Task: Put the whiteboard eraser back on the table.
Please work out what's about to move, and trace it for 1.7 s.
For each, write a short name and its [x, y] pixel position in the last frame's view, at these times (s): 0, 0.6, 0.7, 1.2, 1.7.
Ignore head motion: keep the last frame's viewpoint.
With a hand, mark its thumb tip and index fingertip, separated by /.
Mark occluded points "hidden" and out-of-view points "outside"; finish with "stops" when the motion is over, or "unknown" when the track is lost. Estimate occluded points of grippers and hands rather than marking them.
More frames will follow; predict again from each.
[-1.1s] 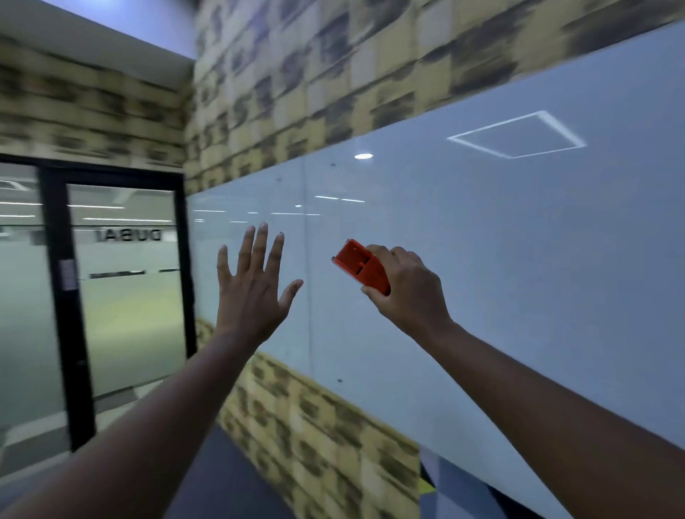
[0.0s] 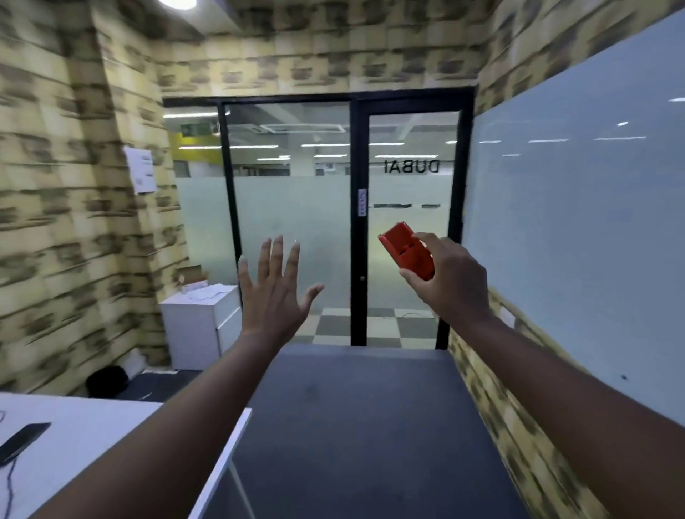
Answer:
red whiteboard eraser: [408, 251] [277, 295] [263, 305] [229, 357] [216, 404]
left hand: [315, 282]/[287, 242] [208, 331]/[184, 311] [202, 338]/[179, 319] [183, 392]/[161, 379] [198, 422]/[176, 412]
right hand: [397, 274]/[414, 239] [273, 308]/[279, 288] [262, 316]/[268, 296] [228, 365]/[232, 350] [217, 410]/[219, 396]

